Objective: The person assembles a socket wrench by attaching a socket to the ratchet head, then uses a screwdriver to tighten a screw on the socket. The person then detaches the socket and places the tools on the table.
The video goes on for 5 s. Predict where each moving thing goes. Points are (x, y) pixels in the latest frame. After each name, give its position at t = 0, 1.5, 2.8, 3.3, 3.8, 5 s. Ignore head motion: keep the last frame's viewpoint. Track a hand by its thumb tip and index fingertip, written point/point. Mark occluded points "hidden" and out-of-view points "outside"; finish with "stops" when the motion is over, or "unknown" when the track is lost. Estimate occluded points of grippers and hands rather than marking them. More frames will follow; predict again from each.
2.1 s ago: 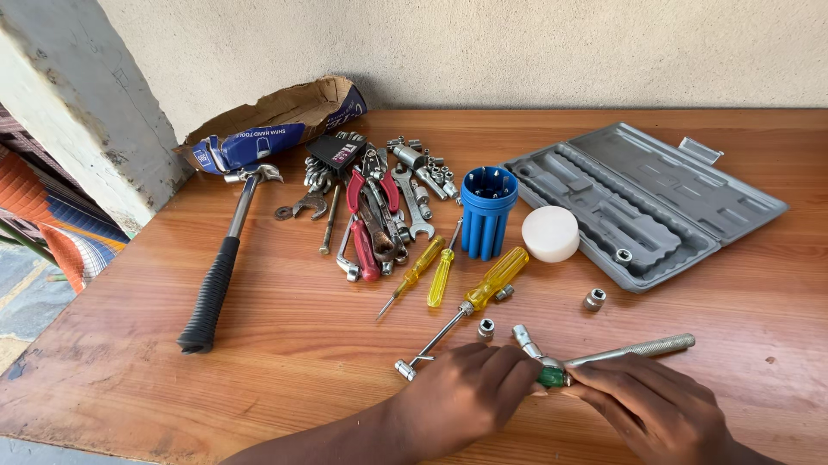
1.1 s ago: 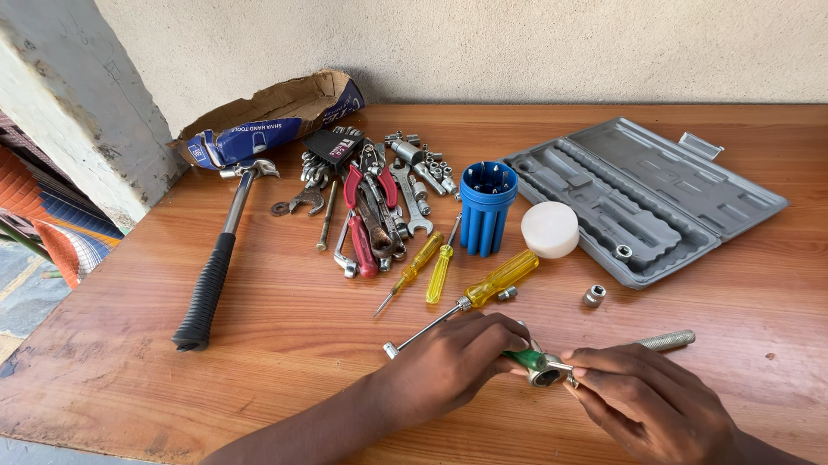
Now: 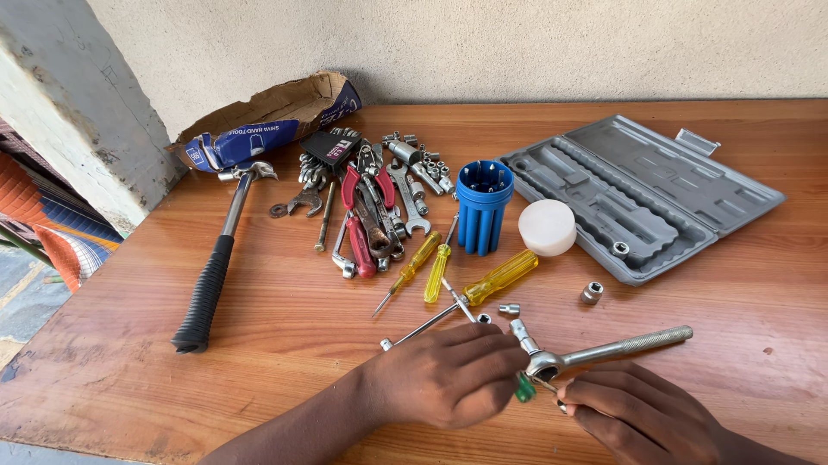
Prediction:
green-handled tester screwdriver: (517, 380) (487, 330) (531, 384) (541, 388) stops
small metal pocket clip: (550, 390) (524, 409) (553, 387) (560, 393) hidden hidden
left hand: (508, 388)/(501, 377) (484, 360)/(505, 347) (514, 387)/(526, 369) (523, 403)/(518, 394) (526, 402)/(523, 394) (523, 402)/(528, 391)
right hand: (587, 433)/(585, 412) (567, 447)/(556, 423) (569, 403)/(580, 391) (569, 404)/(573, 378) (568, 401)/(571, 377) (560, 401)/(561, 373)

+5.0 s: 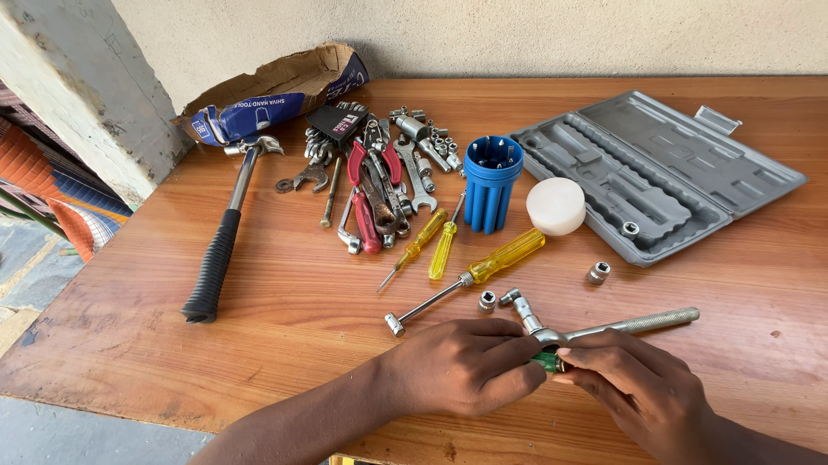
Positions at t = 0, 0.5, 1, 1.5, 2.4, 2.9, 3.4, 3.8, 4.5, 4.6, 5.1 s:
left hand: (527, 378)/(532, 367) (538, 363)/(544, 340) (543, 373)/(548, 337) (519, 369)/(543, 339) (525, 377)/(524, 369) (527, 377)/(514, 387) (528, 385)/(514, 391) (524, 392)/(512, 395) (524, 380)/(541, 360) (525, 379)/(538, 358) (524, 372)/(549, 342)
right hand: (563, 378)/(566, 351) (569, 358)/(574, 327) (580, 357)/(580, 330) (579, 365)/(576, 339) (570, 365)/(570, 341) (570, 362)/(565, 342) (569, 361)/(563, 345) (565, 359)/(565, 351) (567, 357)/(571, 375) (565, 357)/(572, 376) (568, 359)/(560, 360)

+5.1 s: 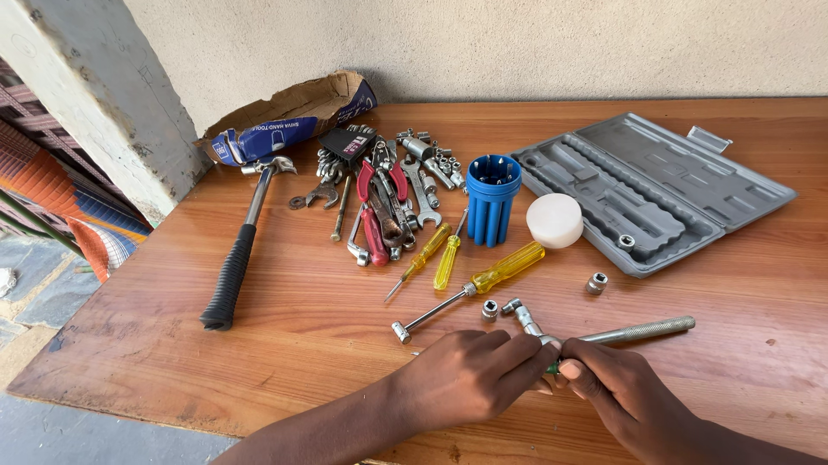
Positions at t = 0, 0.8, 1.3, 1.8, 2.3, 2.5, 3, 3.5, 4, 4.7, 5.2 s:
green-handled tester screwdriver: (550, 368) (540, 358) (544, 360) (551, 357) (551, 353) (548, 352) (533, 338) (540, 354) (545, 360) (541, 367) (553, 373)
small metal pocket clip: hidden hidden hidden hidden hidden (558, 358) (547, 350) (545, 365) (549, 371) (550, 379) (552, 386)
left hand: (523, 376)/(546, 347) (533, 377)/(543, 345) (536, 376)/(546, 345) (523, 368)/(546, 350) (522, 362)/(557, 339) (539, 365)/(557, 338) (529, 348)/(543, 330) (533, 349)/(546, 351) (538, 358)/(552, 355) (539, 379)/(560, 359) (535, 374)/(564, 356)
right hand: (566, 366)/(559, 368) (562, 356)/(571, 384) (566, 349)/(555, 389) (571, 343)/(558, 390) (570, 339)/(559, 382) (571, 345)/(569, 340) (577, 350)/(564, 326) (578, 363)/(578, 335) (580, 373)/(580, 345) (582, 386)/(585, 362) (588, 389)/(589, 363)

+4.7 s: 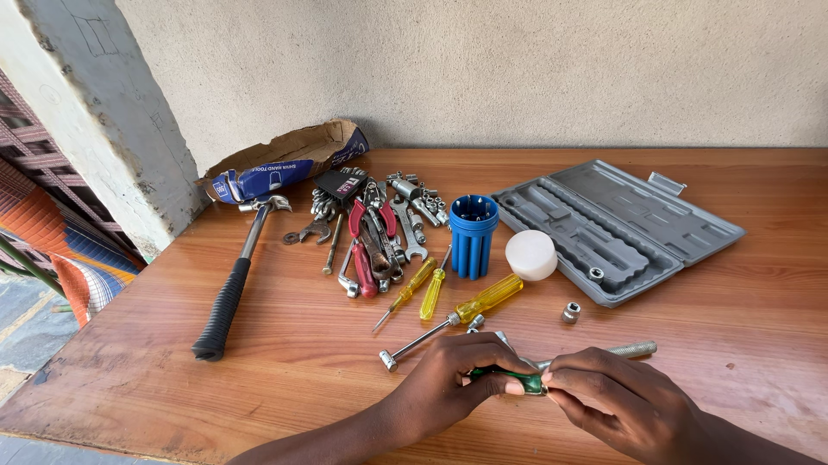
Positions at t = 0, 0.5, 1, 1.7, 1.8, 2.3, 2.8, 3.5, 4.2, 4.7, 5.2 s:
left hand: (516, 391)/(534, 372) (512, 387)/(536, 369) (518, 386)/(529, 365) (491, 394)/(515, 362) (487, 389)/(517, 360) (508, 385)/(516, 364) (509, 389)/(518, 369) (498, 391)/(520, 368) (500, 389)/(519, 369) (490, 396)/(518, 366) (497, 398)/(525, 376)
right hand: (554, 398)/(555, 374) (561, 401)/(559, 375) (548, 386)/(554, 368) (540, 388)/(532, 366) (548, 392)/(542, 363) (555, 389)/(546, 358) (553, 395)/(539, 368) (552, 397)/(545, 367) (543, 387)/(537, 381) (542, 361)/(554, 415) (556, 371)/(564, 423)

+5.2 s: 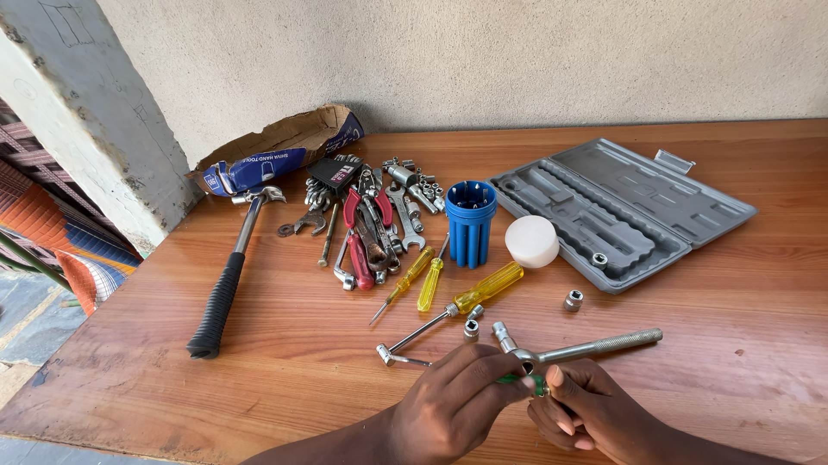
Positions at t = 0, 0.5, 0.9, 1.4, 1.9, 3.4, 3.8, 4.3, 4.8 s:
left hand: (498, 400)/(527, 378) (522, 400)/(533, 364) (514, 394)/(527, 363) (506, 393)/(527, 358) (508, 395)/(534, 360) (498, 415)/(530, 382) (521, 412)/(518, 388) (517, 407)/(537, 372) (496, 385)/(519, 379)
right hand: (560, 368)/(569, 421) (554, 366)/(543, 399) (541, 363)/(569, 414) (545, 368)/(578, 426) (540, 371)/(572, 426) (546, 389)/(582, 442) (545, 386)/(578, 443) (558, 367)/(586, 428) (545, 391)/(529, 361)

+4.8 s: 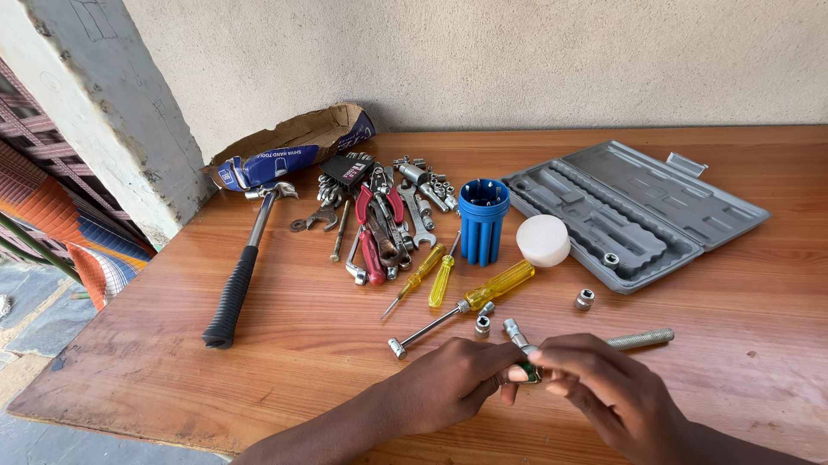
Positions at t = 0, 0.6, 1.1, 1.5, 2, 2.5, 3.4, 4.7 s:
green-handled tester screwdriver: (525, 371) (532, 384) (541, 387) (540, 375) (544, 372) (545, 380) (537, 367) (506, 340)
steel ratchet wrench with socket: (611, 344) (611, 344) (611, 344) (611, 344) (611, 344) (611, 344) (611, 344) (601, 305)
left hand: (506, 377)/(530, 372) (509, 397)/(529, 380) (513, 393)/(514, 376) (510, 385)/(515, 367) (509, 379)/(535, 343) (511, 393)/(530, 368) (506, 377)/(526, 356) (500, 338)/(504, 348)
right hand: (554, 385)/(539, 355) (571, 401)/(549, 367) (559, 404)/(549, 391) (556, 364)/(565, 390) (554, 390)/(552, 374) (559, 391)/(554, 373) (551, 350)/(558, 387) (605, 312)/(582, 306)

